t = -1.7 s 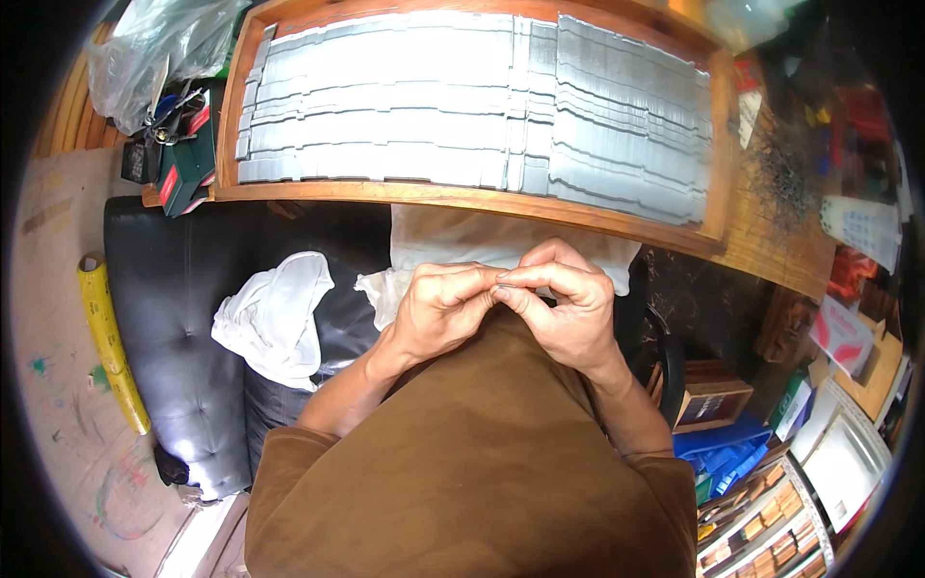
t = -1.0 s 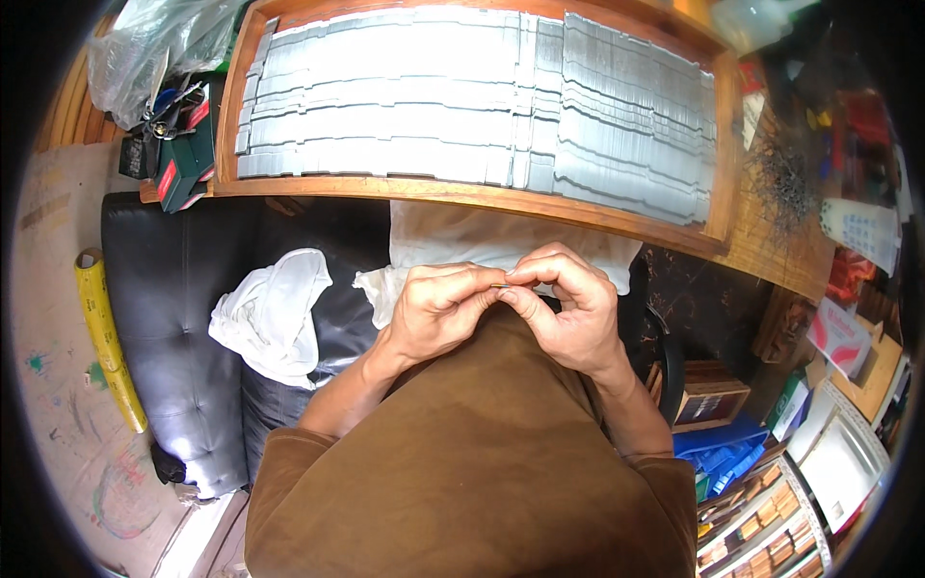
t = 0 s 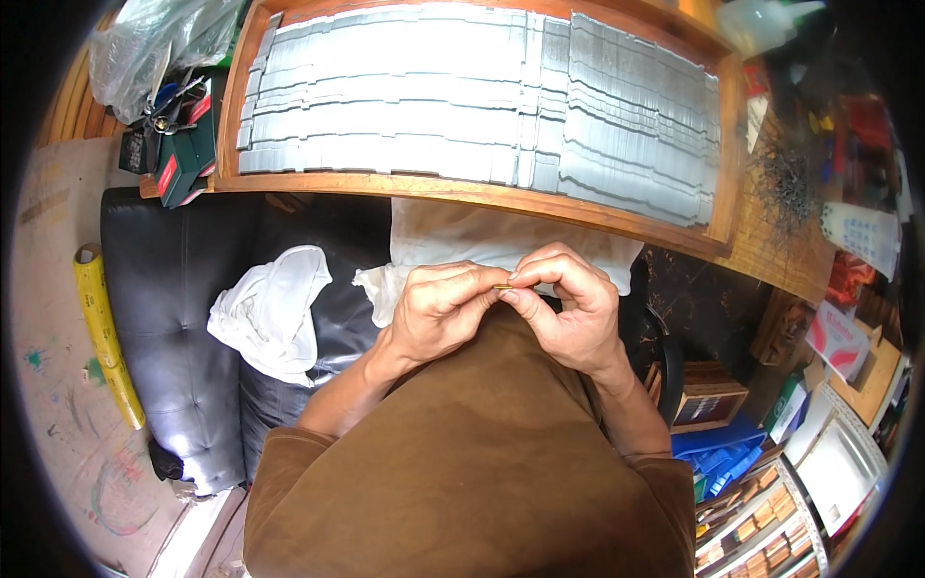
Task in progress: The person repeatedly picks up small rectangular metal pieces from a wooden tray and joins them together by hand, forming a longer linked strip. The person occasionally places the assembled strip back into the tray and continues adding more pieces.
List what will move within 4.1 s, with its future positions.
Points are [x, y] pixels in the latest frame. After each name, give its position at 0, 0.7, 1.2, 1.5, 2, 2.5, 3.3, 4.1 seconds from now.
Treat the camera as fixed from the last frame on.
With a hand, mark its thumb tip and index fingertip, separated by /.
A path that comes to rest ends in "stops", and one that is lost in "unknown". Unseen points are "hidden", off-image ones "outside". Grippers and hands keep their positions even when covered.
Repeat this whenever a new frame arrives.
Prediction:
narrow gray metal strip: [506, 286] [510, 285] [529, 273] [559, 274] [563, 299] [546, 282] [517, 262] [504, 286]
off-white wiping towel: [499, 241] [499, 241] [499, 241] [516, 251] [512, 247] [503, 247] stops
left hand: [500, 291]/[510, 277] [518, 298]/[525, 283] [550, 262]/[548, 258] [576, 272]/[574, 263] [578, 301]/[581, 293] [558, 279]/[560, 274] [519, 273]/[529, 263] [506, 293]/[523, 275]
right hand: [507, 294]/[516, 280] [512, 290]/[521, 283] [632, 243]/[643, 231] [621, 266]/[623, 252] [586, 260]/[581, 261] [624, 273]/[640, 257] [523, 269]/[526, 254] [509, 292]/[515, 276]

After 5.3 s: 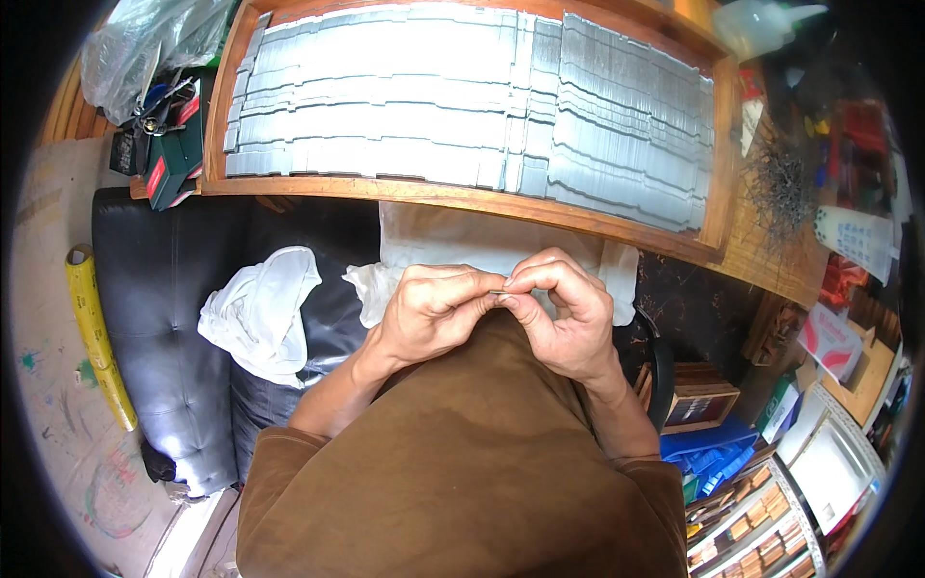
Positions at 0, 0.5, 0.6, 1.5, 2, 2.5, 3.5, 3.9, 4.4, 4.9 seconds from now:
narrow gray metal strip: [500, 293] [502, 293] [519, 294] [514, 292] [512, 291] [488, 283] [486, 295] [489, 295] [502, 288] [557, 293]
left hand: [499, 300]/[509, 282] [502, 299]/[513, 282] [502, 294]/[512, 281] [515, 298]/[522, 284] [528, 264]/[534, 266] [492, 293]/[503, 280] [484, 299]/[501, 283] [490, 300]/[504, 282] [503, 303]/[514, 285] [544, 292]/[550, 281]
right hand: [506, 295]/[516, 290] [516, 291]/[526, 287] [549, 288]/[558, 285] [513, 285]/[516, 272] [522, 243]/[514, 234] [490, 282]/[494, 273] [492, 298]/[492, 286] [495, 297]/[494, 283] [502, 295]/[508, 286] [548, 310]/[564, 306]

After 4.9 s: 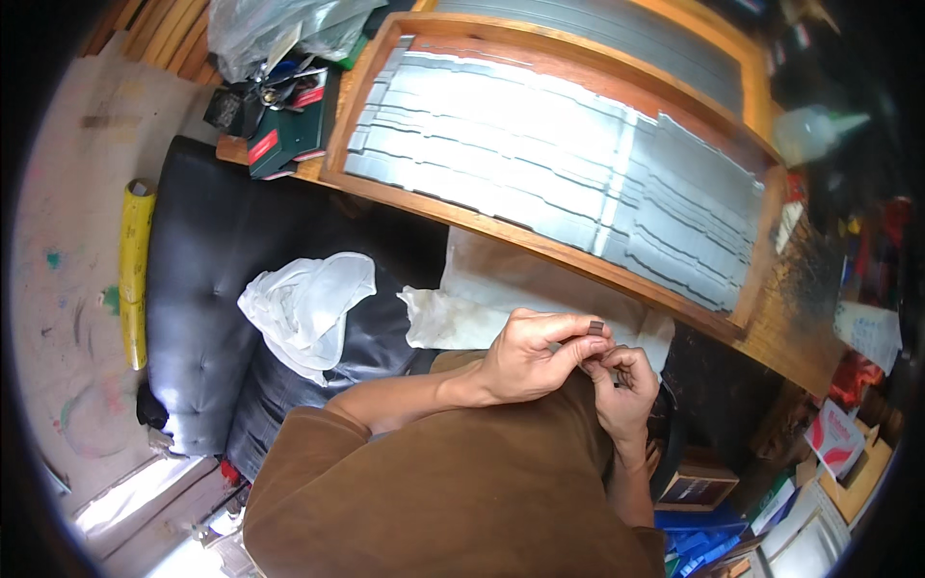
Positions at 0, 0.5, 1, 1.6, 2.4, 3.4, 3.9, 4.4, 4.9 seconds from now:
narrow gray metal strip: [603, 347] [613, 360] [624, 372] [612, 370] [601, 346] [569, 344] [564, 366] stops
left hand: [596, 342]/[602, 334] [645, 376]/[658, 339] [643, 313]/[649, 342] [627, 341]/[639, 333] [622, 328]/[618, 337] [591, 317]/[594, 325] [581, 345]/[586, 348] stops
right hand: [589, 361]/[603, 361] [675, 382]/[685, 392] [601, 417]/[618, 424] [592, 416]/[610, 419] [581, 392]/[600, 392] [593, 298]/[583, 298] [580, 325]/[573, 324] stops

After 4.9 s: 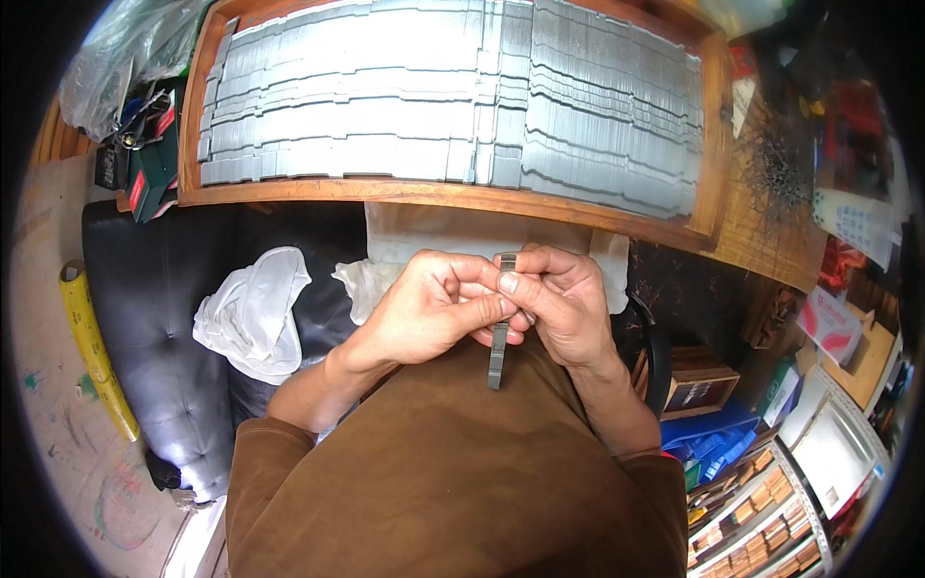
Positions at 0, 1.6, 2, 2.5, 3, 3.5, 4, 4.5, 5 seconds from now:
right hand: [508, 275]/[500, 274] [508, 266]/[506, 264] [507, 269]/[506, 264] [507, 269]/[506, 265] [506, 268]/[505, 264] [505, 273]/[504, 247] [506, 275]/[508, 251] [515, 269]/[517, 246] [512, 267]/[507, 268]

